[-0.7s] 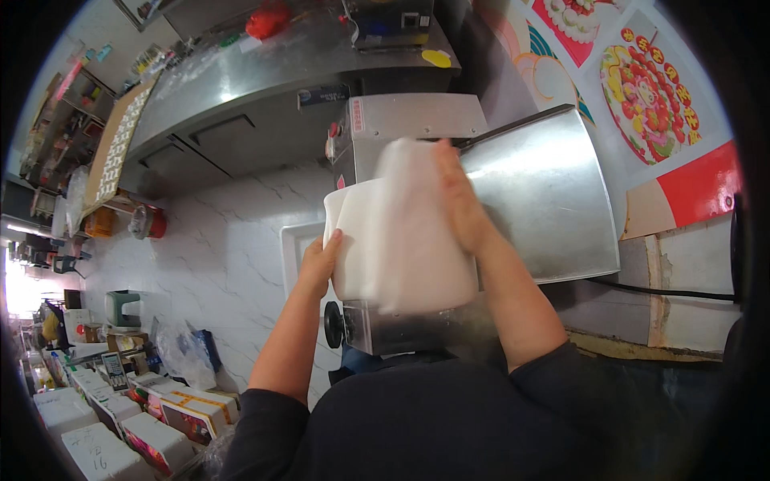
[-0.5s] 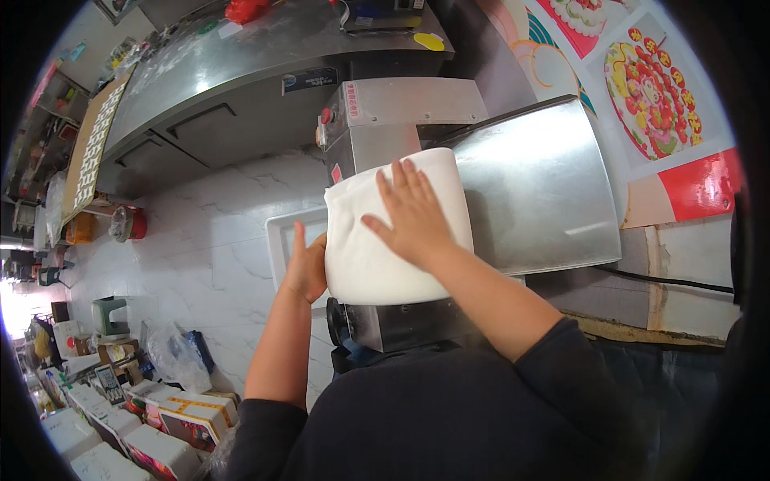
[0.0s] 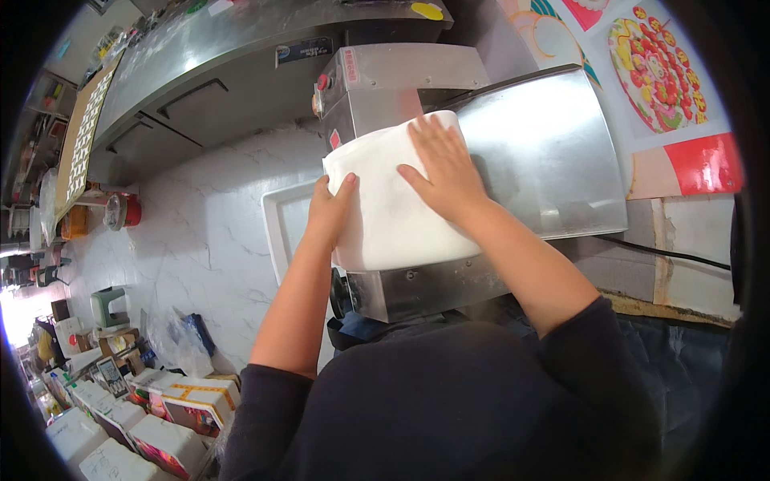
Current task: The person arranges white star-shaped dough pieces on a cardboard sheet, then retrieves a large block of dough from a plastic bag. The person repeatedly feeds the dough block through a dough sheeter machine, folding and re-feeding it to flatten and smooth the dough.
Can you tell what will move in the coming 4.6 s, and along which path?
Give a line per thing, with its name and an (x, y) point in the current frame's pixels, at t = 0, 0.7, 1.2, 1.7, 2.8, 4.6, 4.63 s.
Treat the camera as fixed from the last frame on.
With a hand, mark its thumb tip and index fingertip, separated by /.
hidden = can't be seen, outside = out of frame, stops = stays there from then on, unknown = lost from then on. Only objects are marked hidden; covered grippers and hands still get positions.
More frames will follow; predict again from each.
white folded dough block: (399, 195) (407, 190) (481, 177) (471, 179) (318, 215) (396, 167) (395, 167)
left hand: (351, 176)/(330, 181) (353, 180)/(348, 190) (309, 143)/(299, 140) (341, 215)/(355, 226) (305, 219)/(295, 226) (379, 151)/(350, 122) (374, 149)/(346, 121)
right hand: (396, 172)/(409, 129) (463, 172)/(462, 166) (502, 169)/(526, 141) (478, 176)/(492, 150) (394, 190)/(395, 153) (419, 157)/(440, 122) (425, 151)/(442, 121)

